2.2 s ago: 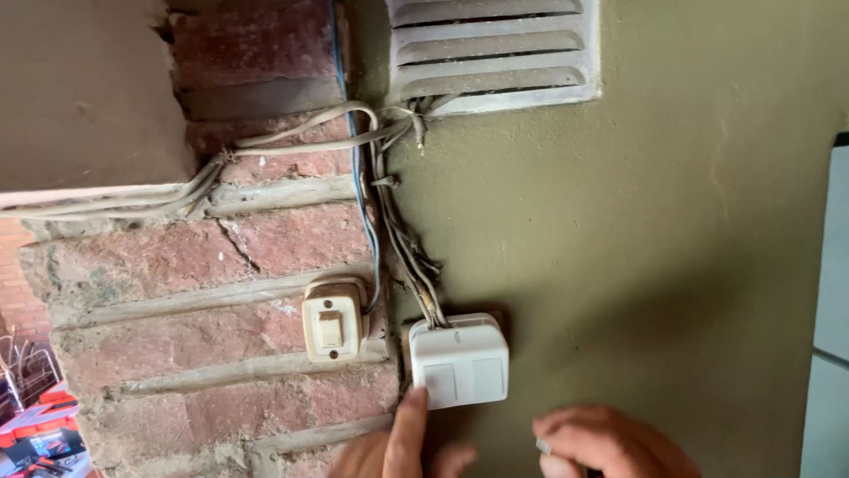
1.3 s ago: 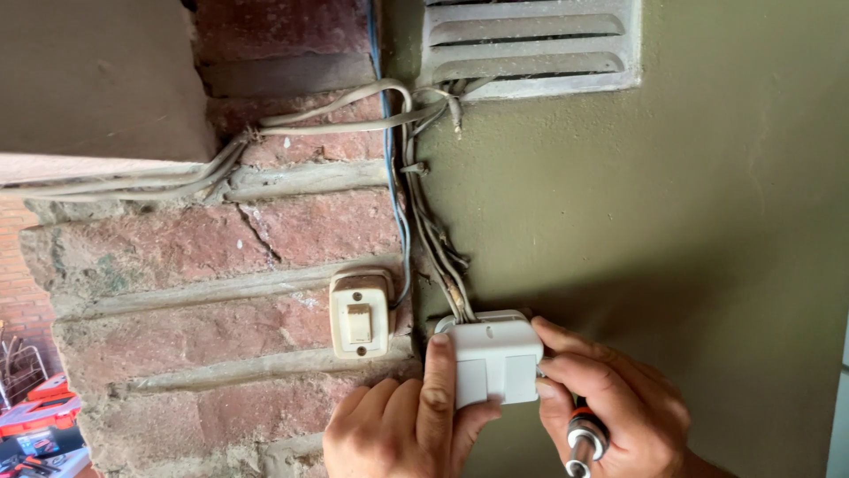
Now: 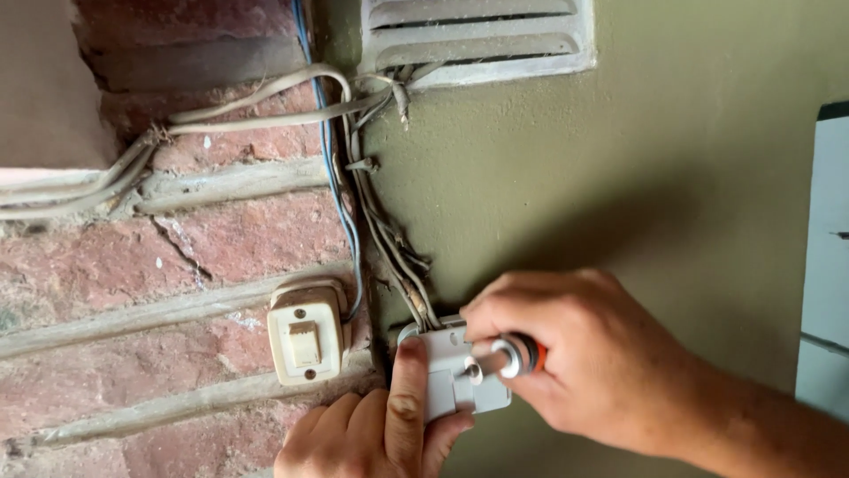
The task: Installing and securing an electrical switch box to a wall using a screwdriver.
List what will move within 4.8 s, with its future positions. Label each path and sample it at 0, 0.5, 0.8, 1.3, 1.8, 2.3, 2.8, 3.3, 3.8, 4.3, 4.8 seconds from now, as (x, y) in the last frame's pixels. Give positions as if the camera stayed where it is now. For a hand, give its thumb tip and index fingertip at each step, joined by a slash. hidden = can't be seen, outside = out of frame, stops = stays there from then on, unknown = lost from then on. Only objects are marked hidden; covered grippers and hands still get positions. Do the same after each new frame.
orange and black screwdriver: (520, 355) (485, 322) (468, 314) (438, 301) (450, 286) (562, 279) (526, 318) (466, 383) (461, 383) (457, 382) (454, 385)
right hand: (489, 345)/(488, 353) (488, 334)/(502, 343) (478, 335)/(511, 330) (456, 336)/(481, 320) (451, 347)/(482, 321) (534, 334)/(540, 271) unknown

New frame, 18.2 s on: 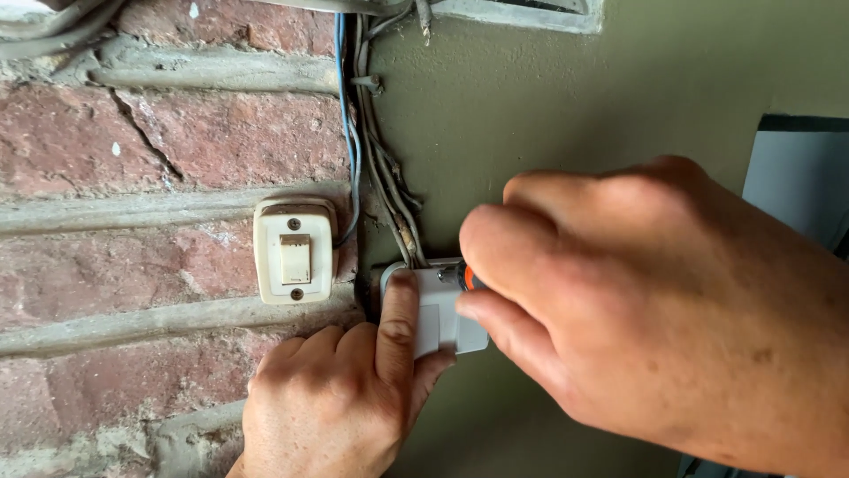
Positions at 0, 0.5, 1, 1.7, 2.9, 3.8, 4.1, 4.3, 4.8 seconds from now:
white double switch box: (436, 311) (436, 316) (447, 327) (485, 340) (487, 331) (458, 355) (461, 359) (451, 363) (435, 356)
orange and black screwdriver: hidden (478, 290) (572, 261) (594, 382) (549, 320) (553, 321) (538, 315) (506, 330) (484, 314)
small metal screw: hidden (439, 282) (430, 308) (430, 308) (430, 308) (430, 308) (430, 308) hidden hidden
left hand: (450, 346)/(396, 270) (449, 353)/(394, 278) (454, 362)/(402, 291) (481, 380)/(458, 287) (497, 377)/(440, 289) (457, 367)/(393, 310) (460, 370)/(390, 308) (457, 369)/(386, 311) (446, 368)/(375, 359)

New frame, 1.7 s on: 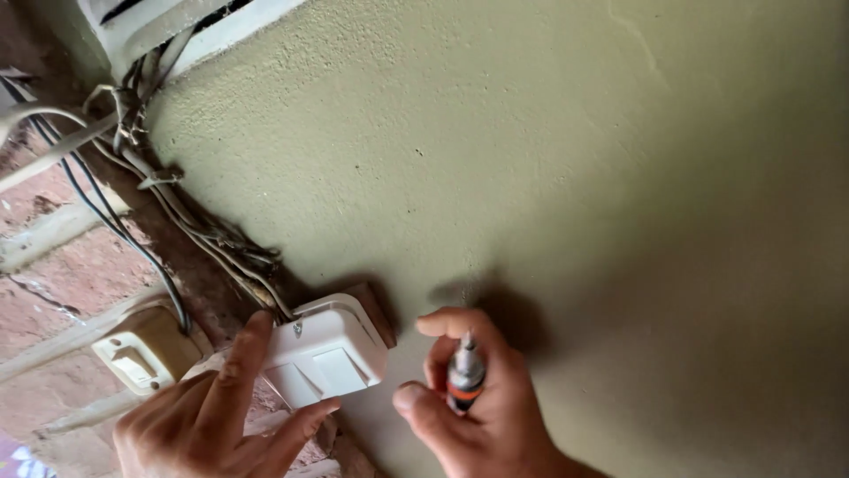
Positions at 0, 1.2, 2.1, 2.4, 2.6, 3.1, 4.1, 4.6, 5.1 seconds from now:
white double switch box: (322, 356) (271, 362) (253, 387) (235, 397) (239, 398) (243, 387) (232, 393) (241, 390) (235, 397)
orange and black screwdriver: (464, 382) (355, 334) (328, 344) (275, 353) (240, 374) (228, 359) hidden hidden (24, 471)
small metal screw: (299, 328) (299, 328) (299, 328) (299, 328) hidden hidden hidden hidden (196, 380)
left hand: (331, 392)/(256, 320) (276, 408)/(201, 338) (257, 397)/(199, 354) (249, 404)/(185, 357) (246, 402)/(185, 359) (254, 397)/(204, 394) (238, 406)/(189, 349) (248, 403)/(196, 348) (242, 409)/(191, 356)
right hand: (406, 390)/(418, 334) (301, 361)/(302, 305) (270, 386)/(277, 329) (243, 386)/(232, 354) (233, 389)/(209, 378) (224, 384)/(233, 387) unknown

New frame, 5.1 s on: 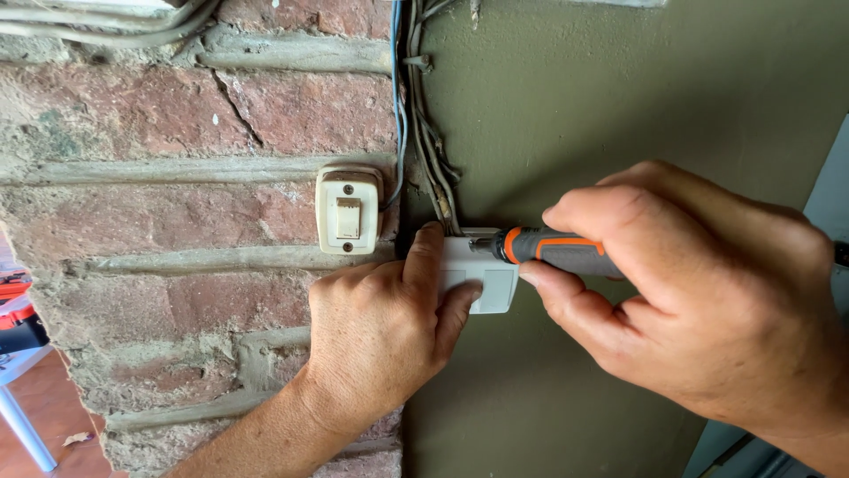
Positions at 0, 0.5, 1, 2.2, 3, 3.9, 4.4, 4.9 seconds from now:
white double switch box: (472, 272) (470, 274) (467, 274) (457, 277) (455, 275) (478, 288) (456, 279) (457, 280)
orange and black screwdriver: (523, 246) (519, 250) (509, 257) (474, 265) (485, 263) (483, 263) (483, 265) (472, 266)
small metal screw: (474, 244) (472, 247) (470, 246) (457, 247) hidden hidden (461, 245) (455, 248)
left hand: (472, 285)/(428, 227) (472, 286)/(426, 229) (473, 285)/(426, 228) (469, 293)/(436, 228) (485, 270)/(488, 226) (470, 285)/(489, 236) (442, 298)/(436, 233) (448, 292)/(437, 225)
right hand: (541, 224)/(562, 222) (531, 226)/(567, 239) (514, 254)/(564, 259) (499, 259)/(503, 269) (550, 268)/(514, 271) (534, 273)/(516, 275) (485, 300)/(527, 264) (473, 286)/(516, 266)

